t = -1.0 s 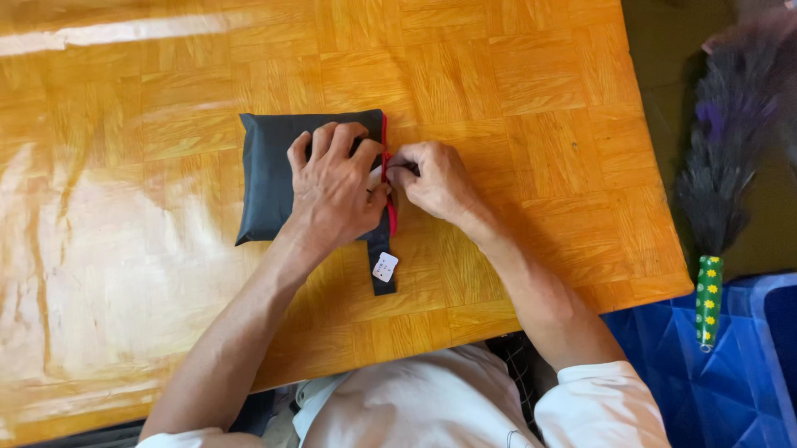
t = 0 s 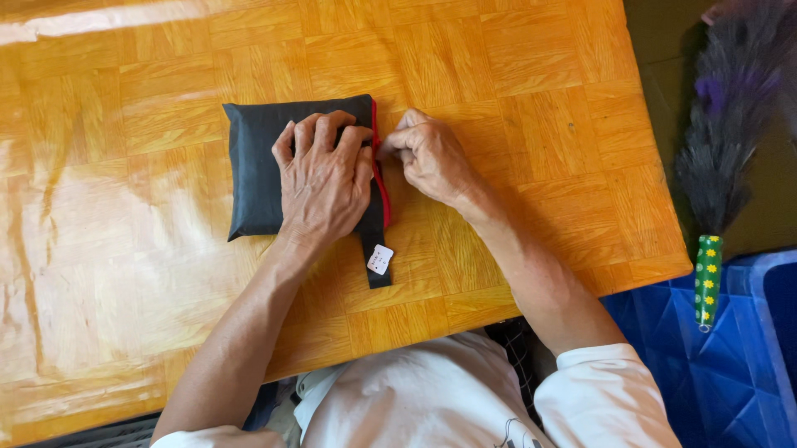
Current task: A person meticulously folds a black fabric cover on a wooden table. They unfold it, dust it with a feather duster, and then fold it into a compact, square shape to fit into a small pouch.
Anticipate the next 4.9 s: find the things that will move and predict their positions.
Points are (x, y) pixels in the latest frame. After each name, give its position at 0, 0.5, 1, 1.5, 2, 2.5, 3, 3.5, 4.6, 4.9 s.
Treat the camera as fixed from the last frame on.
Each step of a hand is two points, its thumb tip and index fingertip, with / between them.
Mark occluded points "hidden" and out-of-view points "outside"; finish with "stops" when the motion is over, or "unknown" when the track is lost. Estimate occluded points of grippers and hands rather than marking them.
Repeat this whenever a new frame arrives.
black pouch with red zipper: (305, 168) (305, 169) (305, 169) (303, 168) (308, 165) (307, 166) (305, 167) (332, 174) (347, 141) (284, 172)
left hand: (366, 158)/(366, 144) (373, 164)/(367, 145) (371, 158)/(367, 144) (372, 161)/(367, 145) (390, 181)/(376, 139) (382, 182)/(375, 133) (385, 182)/(375, 133) (373, 215)/(376, 167) (322, 126)/(251, 89) (205, 118)/(313, 91)
right hand: (400, 149)/(387, 160) (394, 158)/(385, 146) (397, 172)/(388, 172) (398, 190)/(396, 191) (401, 173)/(400, 170) (417, 189)/(406, 189) (402, 219)/(405, 219) (390, 124)/(405, 117) (345, 89)/(372, 100) (351, 114)/(316, 116)

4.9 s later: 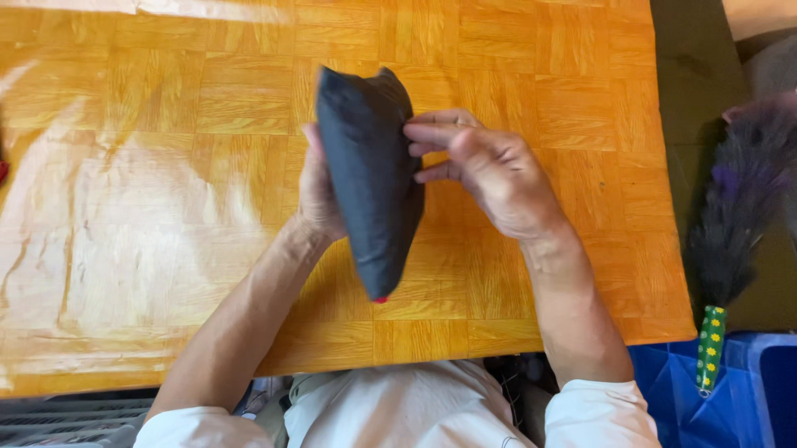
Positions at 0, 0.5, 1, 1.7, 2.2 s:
black pouch with red zipper: (370, 174) (390, 158) (408, 162) (414, 156) (412, 130)
left hand: (312, 114)/(403, 109) (367, 123)/(368, 123) (376, 120)/(323, 64) (403, 162)/(391, 117) (376, 121)/(418, 132)
right hand: (458, 135)/(412, 131) (419, 150)/(412, 120) (433, 121)/(478, 74) (403, 151)/(409, 104) (496, 102)/(489, 92)

